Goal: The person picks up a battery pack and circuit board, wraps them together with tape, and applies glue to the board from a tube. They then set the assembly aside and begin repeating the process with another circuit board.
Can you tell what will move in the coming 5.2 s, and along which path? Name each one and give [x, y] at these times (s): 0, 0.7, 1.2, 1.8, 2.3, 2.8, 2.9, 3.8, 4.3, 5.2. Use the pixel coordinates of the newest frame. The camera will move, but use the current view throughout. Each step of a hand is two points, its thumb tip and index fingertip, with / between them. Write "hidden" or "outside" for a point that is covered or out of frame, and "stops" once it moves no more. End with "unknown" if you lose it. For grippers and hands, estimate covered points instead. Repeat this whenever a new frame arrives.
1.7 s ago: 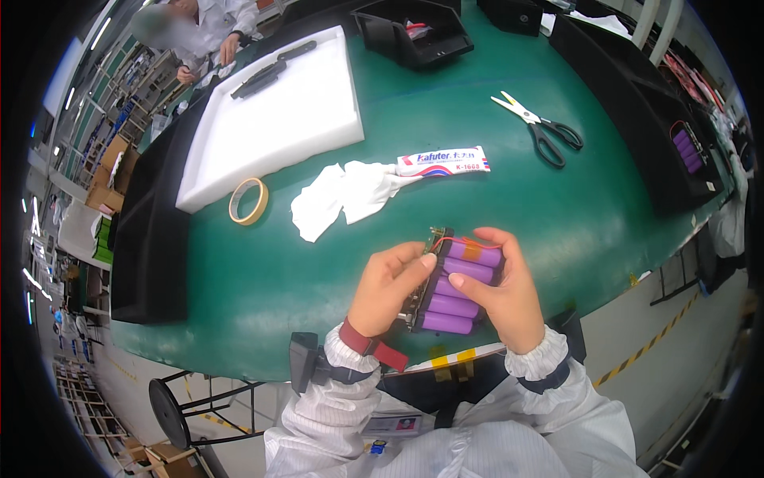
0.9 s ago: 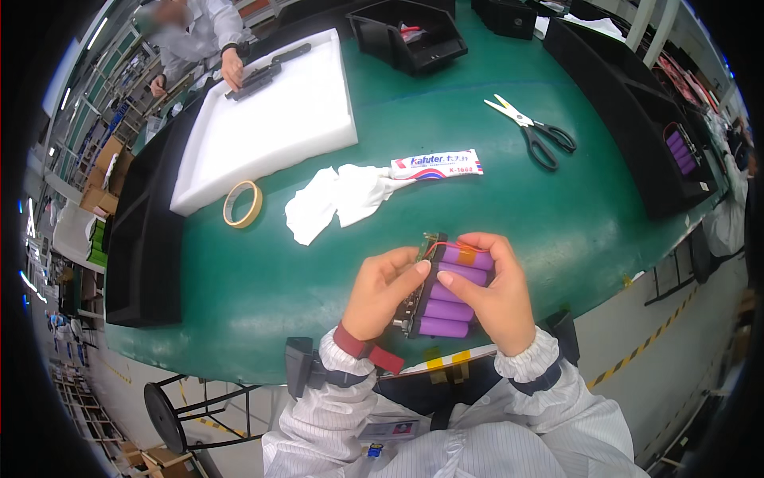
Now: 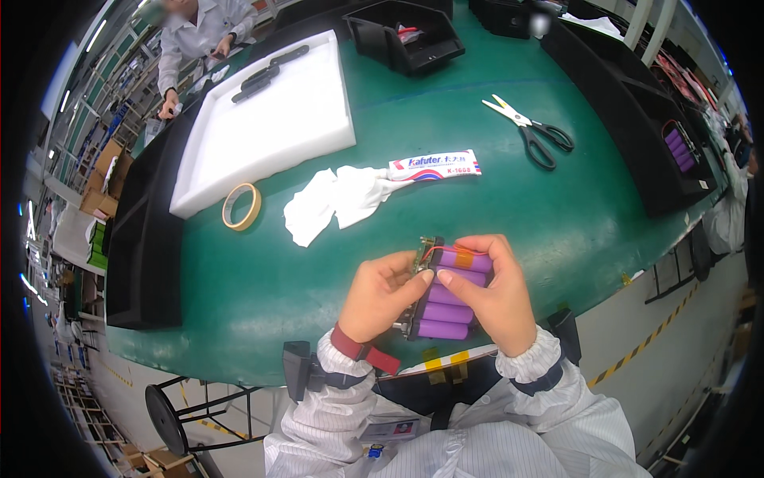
left hand: [430, 277]/[435, 256] [439, 275]/[447, 266] [443, 273]/[447, 274] [443, 269]/[442, 267] [441, 270]/[432, 260] stops
right hand: [441, 277]/[460, 249] [455, 277]/[455, 270] [450, 279]/[449, 265] [449, 279]/[448, 262] [450, 277]/[445, 265] [448, 281]/[448, 265] stops

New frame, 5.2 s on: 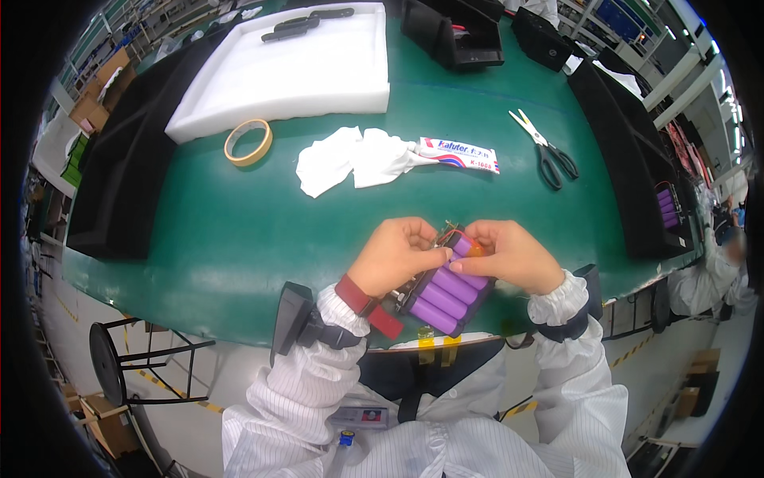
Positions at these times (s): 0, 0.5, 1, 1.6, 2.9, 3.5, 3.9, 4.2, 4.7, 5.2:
purple battery pack with green circuit board: [445, 283] [448, 276] [446, 275] [445, 276] [430, 270] stops
strip of amber tape: [450, 350] [450, 350] [452, 352] [453, 347] [451, 352] [450, 352] [451, 345] [485, 347] [472, 380] [436, 347]
left hand: [447, 252]/[439, 245] [445, 246]/[436, 240] [440, 243]/[433, 238] [440, 245]/[432, 240] [426, 245]/[408, 224] [425, 366]/[441, 357] [422, 363]/[435, 355] [424, 363]/[435, 357] [454, 389]/[461, 378] [429, 356]/[427, 351]
right hand: [455, 266]/[455, 252] [470, 362]/[471, 350] [462, 360]/[460, 357] [463, 353]/[468, 348] [456, 362]/[455, 359] [455, 365]/[453, 361] [460, 354]/[463, 350] [479, 351]/[487, 344] [467, 379]/[470, 382] [458, 376]/[462, 365]

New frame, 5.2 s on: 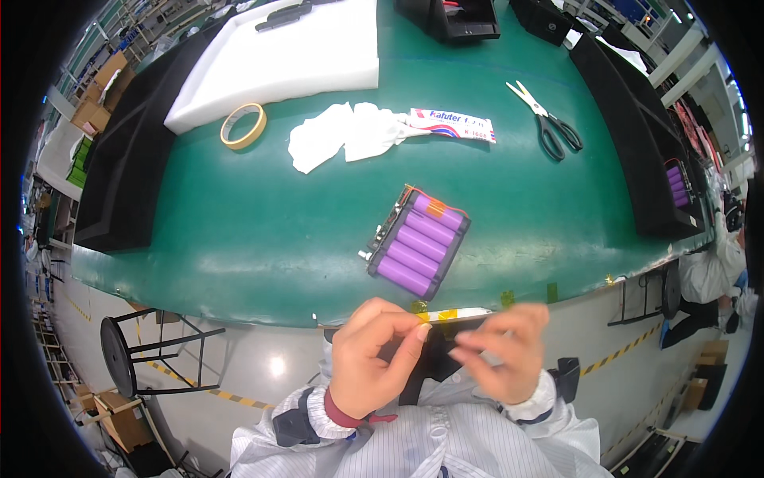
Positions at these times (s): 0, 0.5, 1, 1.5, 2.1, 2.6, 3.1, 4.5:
purple battery pack with green circuit board: [417, 244] [417, 244] [418, 251] [424, 264] stops
strip of amber tape: [425, 319] [431, 323] [399, 190] [393, 214] [393, 217] [393, 218] [408, 198] [417, 226]
left hand: [421, 330]/[419, 325] [423, 333]/[422, 323] [391, 195]/[386, 190] [394, 229]/[388, 215] [396, 240]/[388, 218] [399, 241]/[389, 219] [399, 242]/[392, 214] [404, 240]/[393, 213]
right hand: [455, 353]/[456, 341] [441, 329]/[443, 322] [443, 235]/[452, 172] [429, 240]/[422, 184] [421, 249]/[409, 214] [420, 251]/[410, 216] [415, 246]/[420, 195] [421, 234]/[428, 227]

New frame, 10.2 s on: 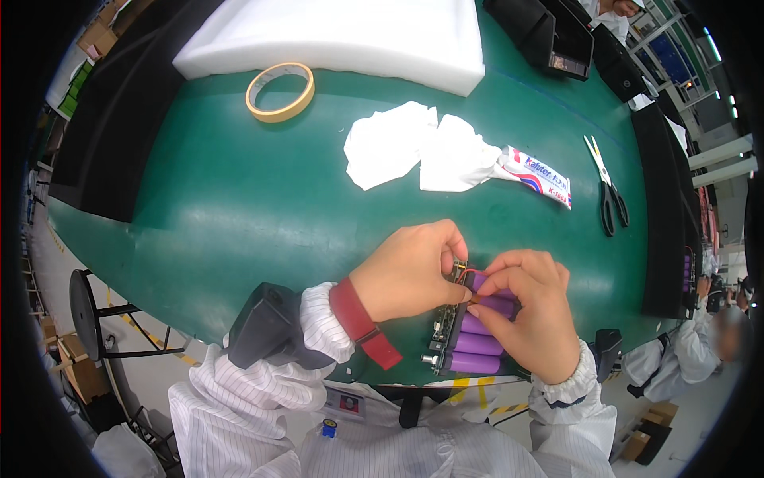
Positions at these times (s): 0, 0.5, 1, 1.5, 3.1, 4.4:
purple battery pack with green circuit board: [472, 323] [472, 323] [472, 323] [473, 323] [466, 323] [499, 284]
left hand: [464, 299]/[455, 260] [462, 299]/[455, 260] [466, 300]/[456, 260] [467, 307]/[459, 260] [445, 296]/[437, 257] [453, 304]/[458, 250]
right hand: [482, 311]/[491, 296] [481, 312]/[491, 294] [487, 300]/[490, 295] [486, 295]/[488, 296] [474, 314]/[478, 308] [533, 273]/[525, 237]

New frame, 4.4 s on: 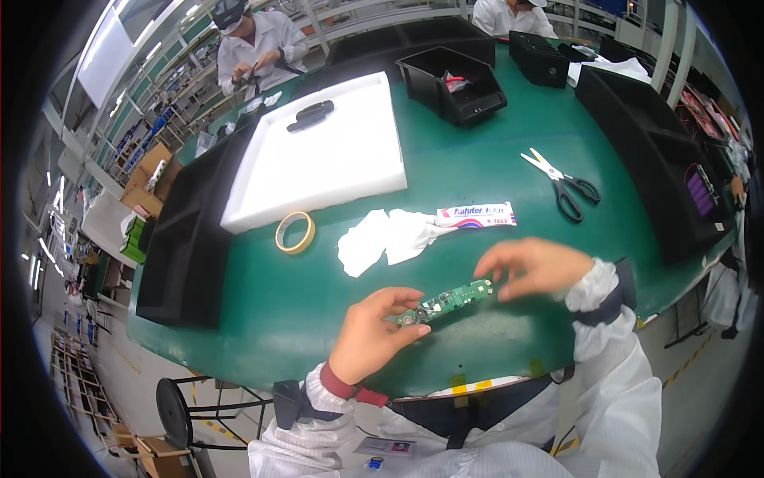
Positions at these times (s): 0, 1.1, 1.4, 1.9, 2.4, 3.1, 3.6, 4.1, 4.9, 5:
Kafuter glue tube: [475, 216] [466, 225] [475, 236] [546, 202] [525, 260] [518, 262] stops
crumpled white tissue: [411, 234] [426, 264] [432, 272] [426, 268] [415, 263] stops
left hand: [423, 329]/[416, 294] [409, 271]/[411, 257] [416, 277]/[418, 266] [412, 270]/[411, 262] [388, 276]/[387, 237] [386, 269]/[384, 238] unknown
right hand: [494, 289]/[477, 266] [505, 222]/[489, 189] [463, 232]/[456, 240] [557, 183]/[537, 197] [532, 257]/[519, 252] [520, 262]/[513, 260] stops

